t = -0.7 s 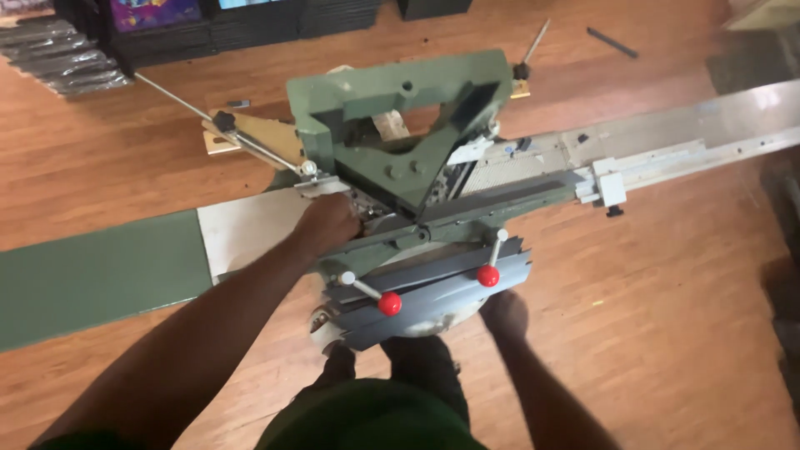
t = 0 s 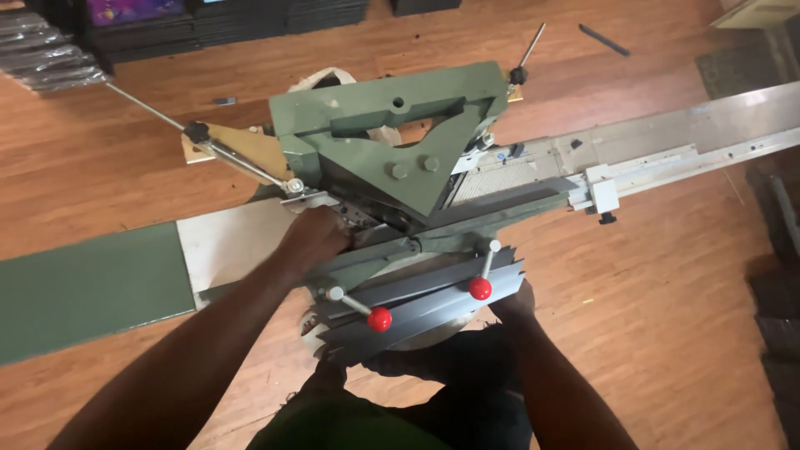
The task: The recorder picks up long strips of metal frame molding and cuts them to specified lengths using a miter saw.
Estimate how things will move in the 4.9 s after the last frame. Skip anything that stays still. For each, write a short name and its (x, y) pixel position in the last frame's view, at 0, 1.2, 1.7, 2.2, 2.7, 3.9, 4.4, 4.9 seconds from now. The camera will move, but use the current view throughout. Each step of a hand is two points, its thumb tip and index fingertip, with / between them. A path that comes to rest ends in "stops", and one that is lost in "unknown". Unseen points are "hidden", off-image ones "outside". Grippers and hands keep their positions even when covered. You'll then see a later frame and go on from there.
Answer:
left hand: (342, 236)/(334, 237) (228, 243)/(217, 267) (230, 243)/(221, 263) (232, 241)/(222, 260) (320, 197)/(317, 202) (515, 201)/(534, 197) (510, 217)/(529, 198) (511, 203)/(529, 195)
right hand: (478, 280)/(490, 267) (502, 284)/(498, 285) (505, 283)/(503, 281) (499, 290)/(504, 284) (507, 282)/(506, 279) (486, 283)/(492, 280) (482, 283)/(486, 281) (482, 278)/(484, 278)

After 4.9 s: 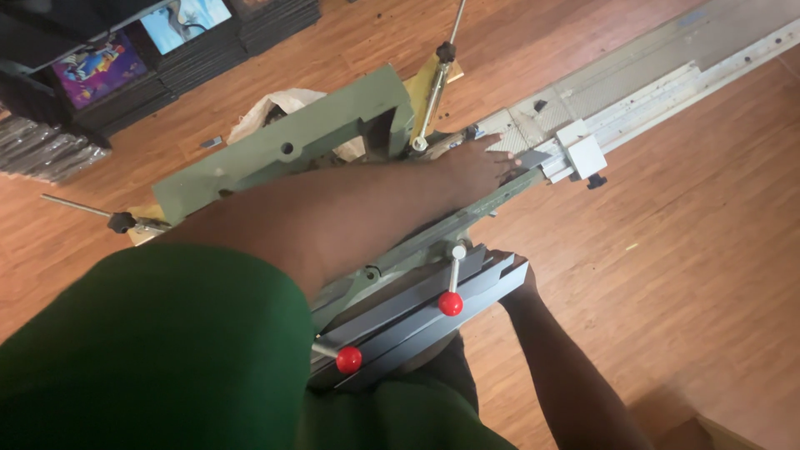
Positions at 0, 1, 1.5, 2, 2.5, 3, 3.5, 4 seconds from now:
gray mitered molding strip: (448, 214) (461, 201) (437, 187) (454, 159) (507, 55) outside (369, 405) (385, 405)
bundle of gray molding strips: (415, 319) (415, 319) (415, 319) (415, 319) (415, 319) (373, 316) (379, 310) (390, 350)
left hand: (492, 188)/(512, 174) (495, 178)/(514, 168) (459, 184)/(451, 169) (477, 149)/(468, 142) (494, 14)/outside outside (335, 416)/(353, 401) (354, 400)/(388, 372)
right hand: (486, 267)/(488, 266) (482, 265)/(486, 265) (459, 268)/(462, 261) (467, 270)/(471, 271) (482, 283)/(481, 258) (438, 365)/(407, 326) (392, 374)/(340, 341) (386, 436)/(368, 391)

